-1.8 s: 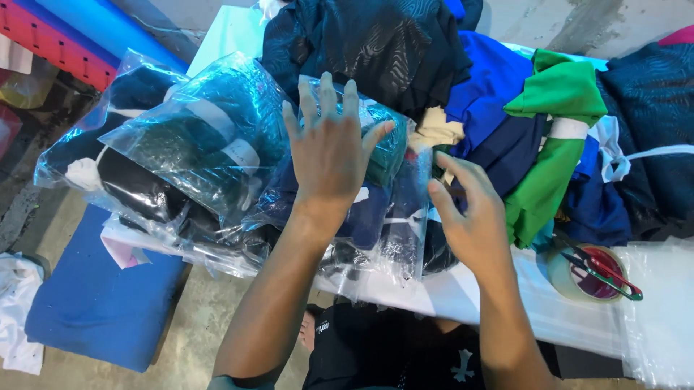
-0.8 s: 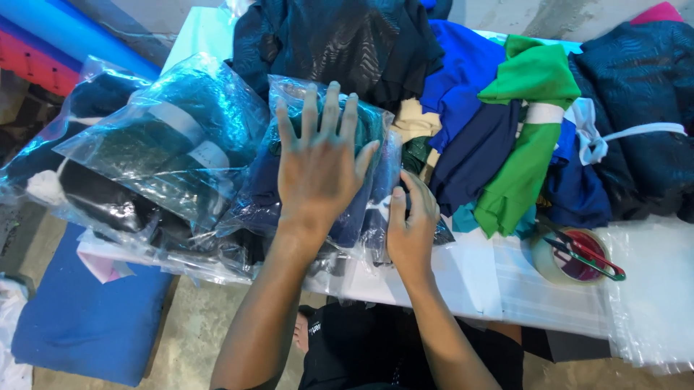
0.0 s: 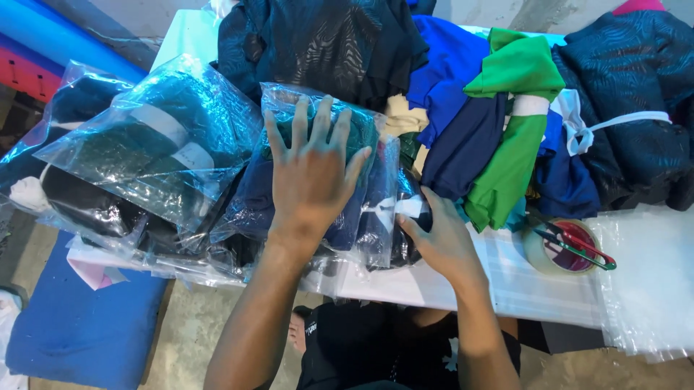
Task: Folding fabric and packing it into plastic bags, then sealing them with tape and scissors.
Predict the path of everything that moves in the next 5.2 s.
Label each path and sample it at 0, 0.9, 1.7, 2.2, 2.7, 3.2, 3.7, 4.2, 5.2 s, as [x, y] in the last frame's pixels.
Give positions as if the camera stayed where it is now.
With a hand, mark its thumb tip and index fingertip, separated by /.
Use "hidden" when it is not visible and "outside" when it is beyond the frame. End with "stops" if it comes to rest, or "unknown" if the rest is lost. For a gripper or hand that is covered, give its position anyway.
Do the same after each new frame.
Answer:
empty clear plastic bag: hidden hidden hidden hidden hidden hidden hidden outside [616, 153]
small bagged black fabric roll: [409, 217] [398, 211] [401, 211] [404, 214] [407, 214] [424, 223] [460, 192] stops
left hand: [366, 150]/[341, 111] [357, 150]/[334, 109] [368, 149]/[339, 106] [370, 154]/[348, 115] [375, 159]/[354, 116] [399, 165]/[378, 120] outside [686, 294]/[692, 254] [599, 139]/[558, 137]
right hand: [401, 219]/[426, 193] [401, 206]/[411, 190] [399, 210]/[416, 189] [412, 223]/[417, 209] [393, 206]/[400, 184] [412, 221]/[418, 192] outside outside [581, 198]/[584, 163]

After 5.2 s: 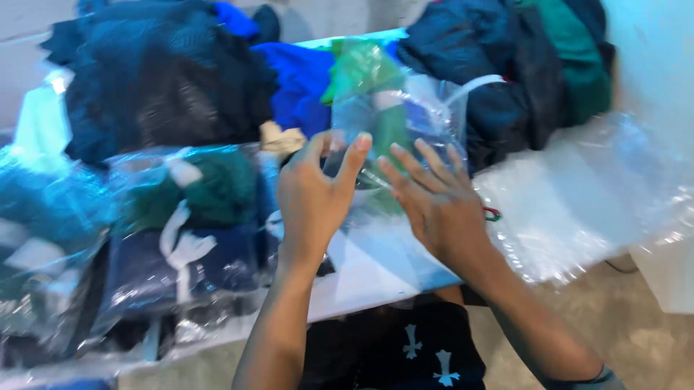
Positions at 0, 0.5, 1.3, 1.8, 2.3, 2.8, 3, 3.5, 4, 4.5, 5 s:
empty clear plastic bag: [399, 146] [345, 171] [345, 230] [350, 242] [353, 241] [360, 246] [358, 248] [354, 215] [361, 151] [350, 169] [287, 181]
left hand: [365, 146]/[344, 148] [314, 185]/[310, 192] [325, 194]/[315, 196] [323, 198]/[337, 203] [333, 203]/[334, 210] [365, 208]/[360, 220] [371, 203]/[365, 215] [403, 216]/[394, 222] [460, 254]/[453, 242] [293, 252]/[296, 208] [287, 236]/[229, 234]
right hand: [396, 195]/[384, 161] [361, 196]/[351, 168] [357, 178]/[372, 184] [357, 211]/[380, 230] [366, 206]/[358, 201] [378, 216]/[372, 219] [372, 209]/[373, 224] [385, 214]/[373, 210] [411, 184]/[365, 173] [424, 174]/[353, 173] [383, 196]/[347, 196]

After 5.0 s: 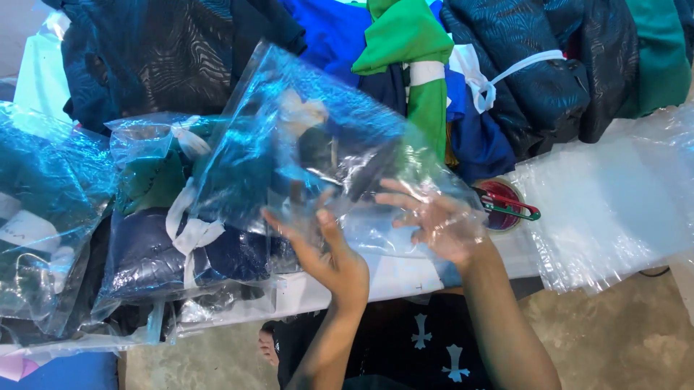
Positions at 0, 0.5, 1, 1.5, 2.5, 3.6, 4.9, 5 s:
empty clear plastic bag: [331, 157] [330, 164] [322, 198] [343, 218] [356, 234] stops
navy blue fabric: [382, 95] [382, 95] [382, 95] [382, 95] [371, 122] [385, 114] stops
left hand: [328, 218]/[265, 208] [341, 206]/[261, 249] [390, 198]/[383, 160] [388, 199]/[373, 161] [368, 181]/[326, 166] [364, 189]/[368, 147] [380, 183]/[383, 148] [385, 184]/[381, 147]
right hand: [432, 186]/[388, 180] [456, 183]/[497, 151] [420, 190]/[417, 166] [396, 190]/[394, 181] [384, 154]/[388, 154] [387, 162]/[380, 147] [398, 210]/[391, 180] [401, 205]/[391, 178]

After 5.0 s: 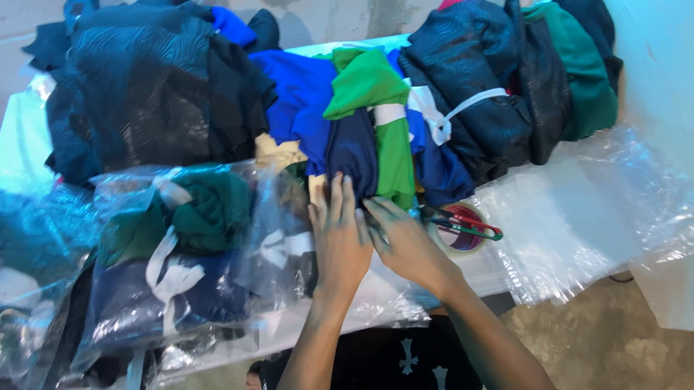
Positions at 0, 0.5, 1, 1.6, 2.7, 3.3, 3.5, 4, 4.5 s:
black patterned fabric bundle with white tie: [468, 92] [461, 94] [461, 85] [459, 87] [445, 98] [435, 108] [434, 109] [449, 111] [441, 118]
navy blue fabric: [351, 152] [354, 174] stops
left hand: [358, 212]/[351, 179] [479, 143]/[446, 135] [480, 127]/[444, 120] [493, 115]/[452, 117] [454, 78]/[437, 105] [429, 101]/[441, 109] [443, 89]/[437, 105] [472, 140]/[458, 135] [441, 181]/[463, 139]
right hand: [374, 231]/[363, 206] [477, 132]/[498, 105] [470, 135]/[501, 85] [485, 123]/[499, 91] [492, 119]/[505, 88] [499, 112]/[510, 94] [499, 110]/[501, 104] [481, 141]/[490, 107] [474, 148]/[476, 123]

